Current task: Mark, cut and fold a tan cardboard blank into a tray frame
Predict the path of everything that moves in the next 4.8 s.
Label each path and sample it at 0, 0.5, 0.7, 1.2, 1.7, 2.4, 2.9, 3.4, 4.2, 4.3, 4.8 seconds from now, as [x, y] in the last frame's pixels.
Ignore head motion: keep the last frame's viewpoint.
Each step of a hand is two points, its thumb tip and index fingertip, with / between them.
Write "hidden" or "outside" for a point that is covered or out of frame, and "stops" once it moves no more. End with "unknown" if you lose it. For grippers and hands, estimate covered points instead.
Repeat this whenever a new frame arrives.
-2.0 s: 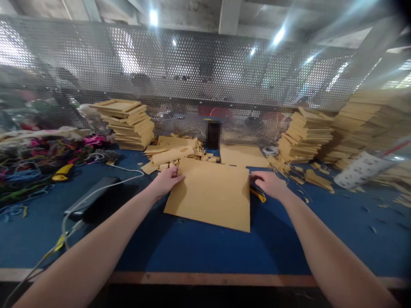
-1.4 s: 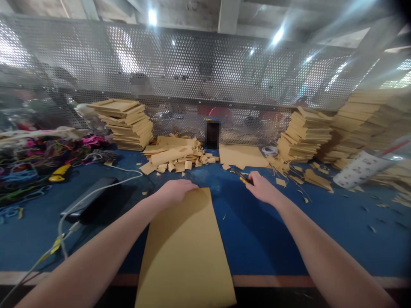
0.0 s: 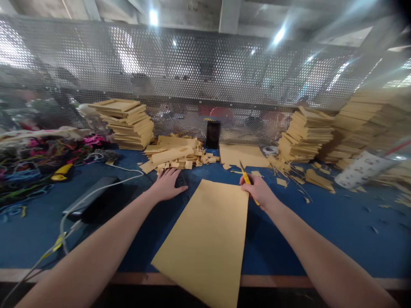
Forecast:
tan cardboard sheet: [209, 238] [228, 197] [230, 193] [207, 201] [186, 202] stops
yellow and black utility knife: [247, 181] [278, 167] [280, 167] [250, 183] [239, 195] [236, 175] stops
clear plastic ruler: [182, 184] [188, 204] [188, 199] [187, 185] [211, 211] [225, 212] [224, 205] [224, 203] [223, 198] stops
left hand: [187, 186]/[182, 170] [189, 191]/[186, 173] [186, 181]/[183, 170] [177, 165]/[176, 163] [198, 195]/[202, 182] [225, 210]/[225, 191] [224, 209]/[224, 185] [225, 209]/[225, 183] [225, 207]/[225, 182] unknown
right hand: [242, 187]/[242, 184] [267, 171]/[270, 169] [269, 170]/[272, 168] [244, 190]/[247, 188] [232, 199]/[234, 198] [233, 178]/[233, 167] [232, 179]/[227, 172] stops

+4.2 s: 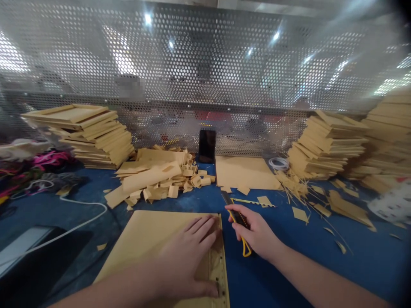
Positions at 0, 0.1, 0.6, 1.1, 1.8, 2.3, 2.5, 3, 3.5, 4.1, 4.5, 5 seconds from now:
yellow and black utility knife: [240, 222] [240, 222] [240, 221] [240, 221] [239, 225] [239, 226] [240, 226] [240, 225] [239, 224] [239, 226] [238, 225] [239, 234]
clear plastic ruler: [218, 267] [218, 267] [218, 269] [219, 270] [218, 266] [219, 269] [218, 269] [218, 269] [219, 274] [220, 281] stops
right hand: [234, 225]/[225, 210] [234, 224]/[226, 209] [235, 224]/[227, 208] [235, 224]/[227, 208] [233, 231]/[226, 211] [232, 232]/[226, 212] [232, 233]/[226, 212] [233, 229]/[226, 211] [233, 230]/[226, 211] [233, 230]/[226, 213] [236, 228]/[227, 211] [232, 234]/[230, 212]

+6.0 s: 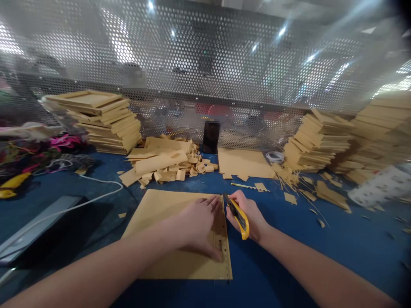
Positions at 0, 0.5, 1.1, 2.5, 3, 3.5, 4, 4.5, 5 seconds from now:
yellow and black utility knife: [238, 216] [236, 241] [236, 262] hidden outside outside [273, 257] [267, 233] [255, 221]
clear plastic ruler: [221, 241] [220, 253] [222, 268] [221, 256] [221, 256] [223, 261] [217, 267] [188, 268] [188, 270]
left hand: [222, 260]/[221, 202] [222, 268]/[218, 213] [220, 268]/[207, 238] [216, 263]/[218, 223] [221, 267]/[215, 227] [221, 270]/[223, 212] [214, 266]/[219, 208] [212, 221]/[208, 218] [209, 208]/[204, 192]
right hand: [230, 209]/[230, 202] [228, 212]/[230, 207] [222, 220]/[230, 212] [239, 244]/[232, 272] [242, 293]/outside outside [262, 219]/[250, 213] [260, 204]/[255, 201] [247, 206]/[245, 200]

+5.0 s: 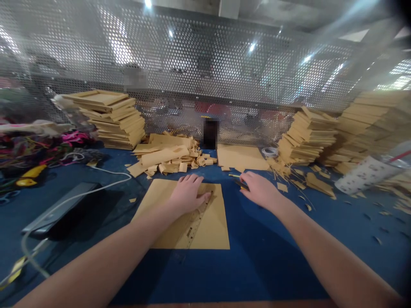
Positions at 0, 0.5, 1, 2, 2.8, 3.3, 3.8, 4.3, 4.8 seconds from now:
tan cardboard sheet: [183, 214] [183, 214] [183, 214] [183, 214] [183, 214] [183, 214] [183, 214] [182, 215] [187, 203]
yellow and black utility knife: [244, 185] [260, 195] stops
clear plastic ruler: [194, 226] [194, 226] [194, 226] [194, 226] [194, 226] [194, 226] [196, 225] [219, 216] [232, 215]
thin tan cardboard strip: hidden hidden [225, 216] [221, 203] [175, 164] hidden hidden hidden hidden
left hand: [209, 192]/[205, 179] [206, 189]/[202, 179] [205, 189]/[202, 180] [216, 213]/[221, 207] [183, 167]/[179, 157] [199, 190]/[191, 177] [198, 191]/[189, 177] [189, 182]/[181, 179] [183, 173]/[184, 173]
right hand: [242, 191]/[241, 185] [224, 196]/[224, 197] [222, 194]/[225, 194] [233, 182]/[237, 183] [224, 194]/[225, 194] [229, 193]/[226, 189] [208, 229]/[200, 209] [214, 224]/[212, 214] [226, 205]/[222, 190]

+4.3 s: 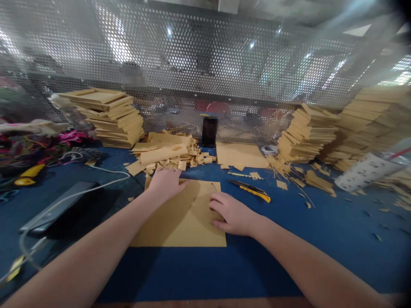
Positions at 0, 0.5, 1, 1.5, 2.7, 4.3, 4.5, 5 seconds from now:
tan cardboard sheet: [180, 213] [185, 201] [190, 189] [202, 168] [211, 175] [202, 192] [210, 217] [207, 214]
clear plastic ruler: [216, 214] [230, 213] [243, 205] [242, 202] [252, 201] [256, 194] [259, 196] [260, 202]
left hand: [187, 180]/[179, 177] [181, 171]/[182, 172] [178, 165]/[178, 163] [177, 158]/[175, 157] [188, 171]/[188, 164] [156, 152]/[177, 156] [171, 159]/[184, 167] [186, 184]/[188, 179]
right hand: [213, 222]/[210, 212] [224, 203]/[221, 188] [230, 192]/[232, 186] [234, 188]/[230, 183] [239, 185]/[234, 179] [248, 189]/[247, 190] [252, 193]/[251, 193] [245, 184]/[244, 185]

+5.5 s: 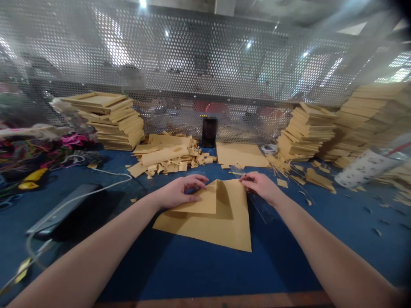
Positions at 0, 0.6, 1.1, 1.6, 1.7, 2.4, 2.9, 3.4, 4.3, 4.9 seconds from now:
clear plastic ruler: [258, 200] [253, 192] [253, 192] [270, 179] [270, 176] [260, 178] hidden hidden hidden hidden
thin yellow pen: [237, 173] [237, 173] [237, 173] [237, 173] [237, 173] [237, 173] [237, 173] [237, 173] [237, 173] [263, 195]
left hand: [200, 198]/[208, 190] [203, 208]/[215, 191] [204, 220]/[220, 201] [203, 223]/[218, 205] [203, 223]/[218, 203] [204, 214]/[212, 193] stops
right hand: [242, 182]/[240, 182] [241, 182]/[237, 180] [241, 182]/[237, 180] [260, 168]/[258, 167] [260, 172]/[260, 172] [262, 176]/[266, 176] [254, 177]/[251, 175] [265, 180]/[263, 175] [260, 176]/[259, 176] [252, 189]/[248, 181]

